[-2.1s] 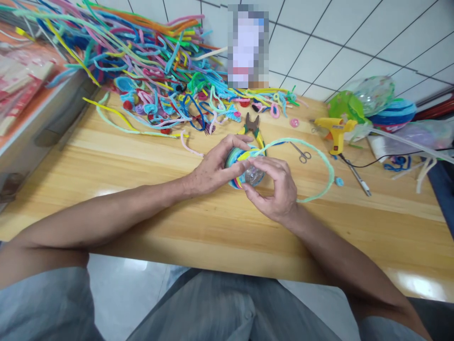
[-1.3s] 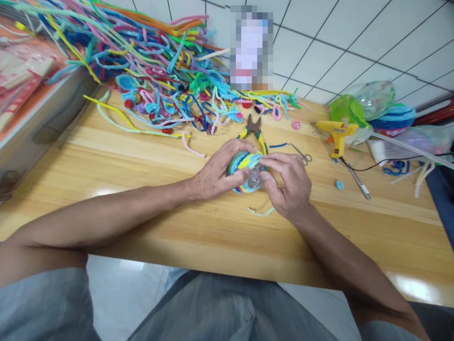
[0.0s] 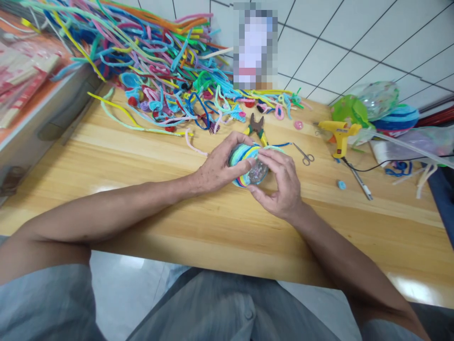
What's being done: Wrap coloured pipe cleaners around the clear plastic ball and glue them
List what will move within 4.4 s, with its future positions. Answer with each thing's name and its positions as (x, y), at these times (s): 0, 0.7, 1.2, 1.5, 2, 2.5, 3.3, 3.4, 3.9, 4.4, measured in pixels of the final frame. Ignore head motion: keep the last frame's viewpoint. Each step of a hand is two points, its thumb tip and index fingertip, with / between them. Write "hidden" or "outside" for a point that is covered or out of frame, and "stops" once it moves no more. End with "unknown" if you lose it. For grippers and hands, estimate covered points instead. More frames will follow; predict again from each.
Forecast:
yellow hot glue gun: (340, 132) (340, 132) (340, 132) (338, 132) (309, 175) (288, 188) (282, 190) (284, 191) (288, 189) (291, 191)
pale green pipe cleaner: (254, 156) (294, 144) (301, 155) (300, 153) (293, 140) (298, 140) stops
right hand: (246, 186)/(255, 156) (294, 158)/(301, 139) (347, 154)/(358, 152) (330, 143)/(338, 144) (324, 176)/(324, 171) (292, 196)/(292, 185) (289, 193)/(288, 184) stops

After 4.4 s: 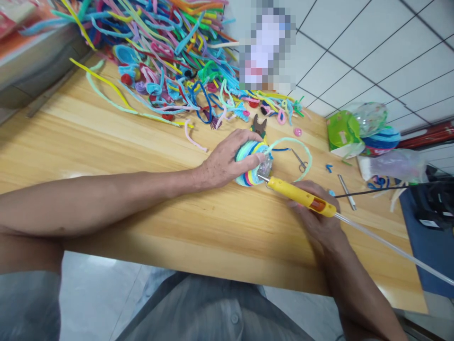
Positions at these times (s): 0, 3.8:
yellow hot glue gun: (302, 197) (344, 146)
left hand: (262, 158)/(261, 144) (264, 154)/(259, 135)
right hand: (286, 199)/(288, 191) (399, 162)/(323, 186)

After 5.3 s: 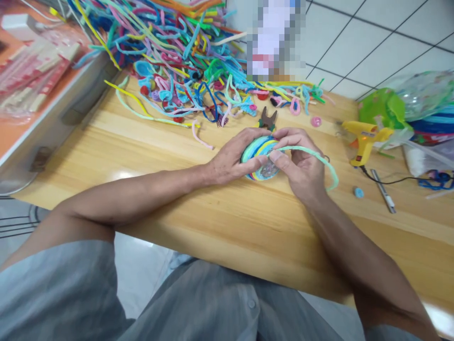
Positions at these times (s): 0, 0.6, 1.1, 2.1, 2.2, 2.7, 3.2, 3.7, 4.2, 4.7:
clear plastic ball wrapped in pipe cleaners: (261, 158) (262, 159) (262, 159) (261, 160) (262, 160) (262, 156) (262, 155) (263, 154) (261, 150) (262, 149)
left hand: (266, 161)/(273, 137) (264, 165)/(274, 138) (265, 165)/(273, 137) (268, 160)/(270, 138) (266, 159)/(269, 138) (265, 164)/(274, 137) (266, 155)/(267, 133) (268, 157)/(272, 133) (263, 151)/(268, 128) (262, 151)/(269, 126)
right hand: (268, 153)/(271, 151) (267, 152)/(273, 155) (268, 152)/(273, 152) (270, 152)/(276, 155) (269, 152)/(276, 155) (270, 152)/(276, 155) (272, 149)/(276, 150) (271, 149)/(276, 150) (274, 144)/(279, 136) (268, 155)/(272, 132)

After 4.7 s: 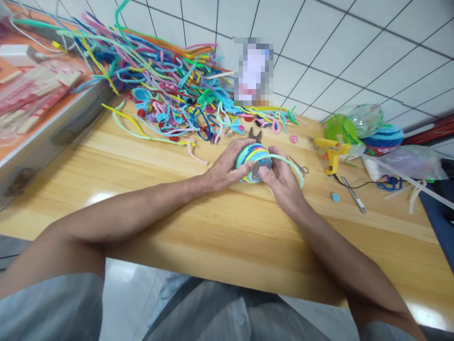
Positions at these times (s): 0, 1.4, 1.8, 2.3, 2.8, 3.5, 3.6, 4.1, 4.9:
pale green pipe cleaner: (288, 162) (296, 165) (298, 165) (298, 172) (290, 170) (283, 171) (283, 171) (289, 172) (295, 169)
left hand: (254, 165)/(257, 144) (254, 161)/(257, 143) (254, 161)/(257, 143) (252, 160)/(254, 143) (251, 160)/(249, 144) (249, 159)/(245, 144) (249, 159)/(245, 143) (248, 160)/(248, 144) (253, 169)/(259, 145)

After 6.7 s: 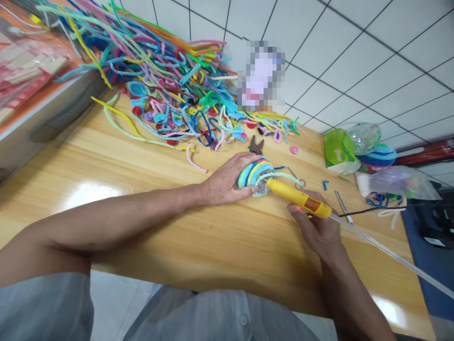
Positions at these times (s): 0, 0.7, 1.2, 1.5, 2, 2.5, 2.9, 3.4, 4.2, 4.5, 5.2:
yellow hot glue gun: (299, 197) (299, 198) (299, 198) (300, 197) (301, 198) (301, 199) (301, 198) (301, 199) (302, 199) (318, 199) (339, 170)
pale green pipe cleaner: (287, 176) (287, 175) (287, 176) (287, 176) (286, 176) (286, 176) (286, 176) (286, 176) (286, 175) (288, 174) (296, 187)
right hand: (289, 204)/(289, 198) (288, 205)/(289, 197) (290, 206)/(290, 202) (290, 205)/(291, 199) (290, 206)/(289, 202) (291, 205)/(289, 202) (290, 205)/(289, 201) (290, 206)/(289, 205) (290, 205)/(288, 204) (304, 206)/(301, 204) (331, 173)/(329, 176)

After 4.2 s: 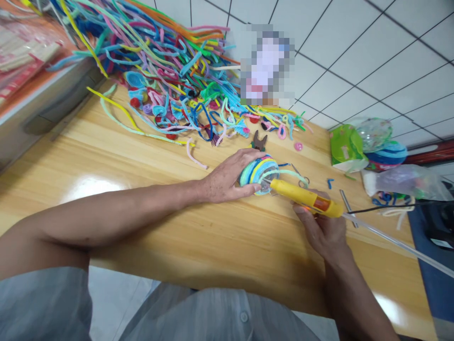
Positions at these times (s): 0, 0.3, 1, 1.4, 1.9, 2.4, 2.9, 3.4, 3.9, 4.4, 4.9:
yellow hot glue gun: (306, 197) (324, 198) (344, 168) (343, 167) (345, 164) (346, 162) stops
pale green pipe cleaner: (291, 172) (292, 171) (301, 185) (302, 185) (303, 185) (302, 186) (300, 180) (285, 178) (287, 182) (285, 183) (291, 181)
right hand: (294, 204)/(292, 202) (309, 205)/(305, 203) (336, 171)/(334, 173) (334, 175)/(337, 177) (340, 173)/(341, 170) (343, 171)/(348, 169) (294, 194)/(302, 176) (272, 174)/(273, 178) (274, 175)/(273, 180) (271, 177)/(269, 180) (274, 177)/(274, 178)

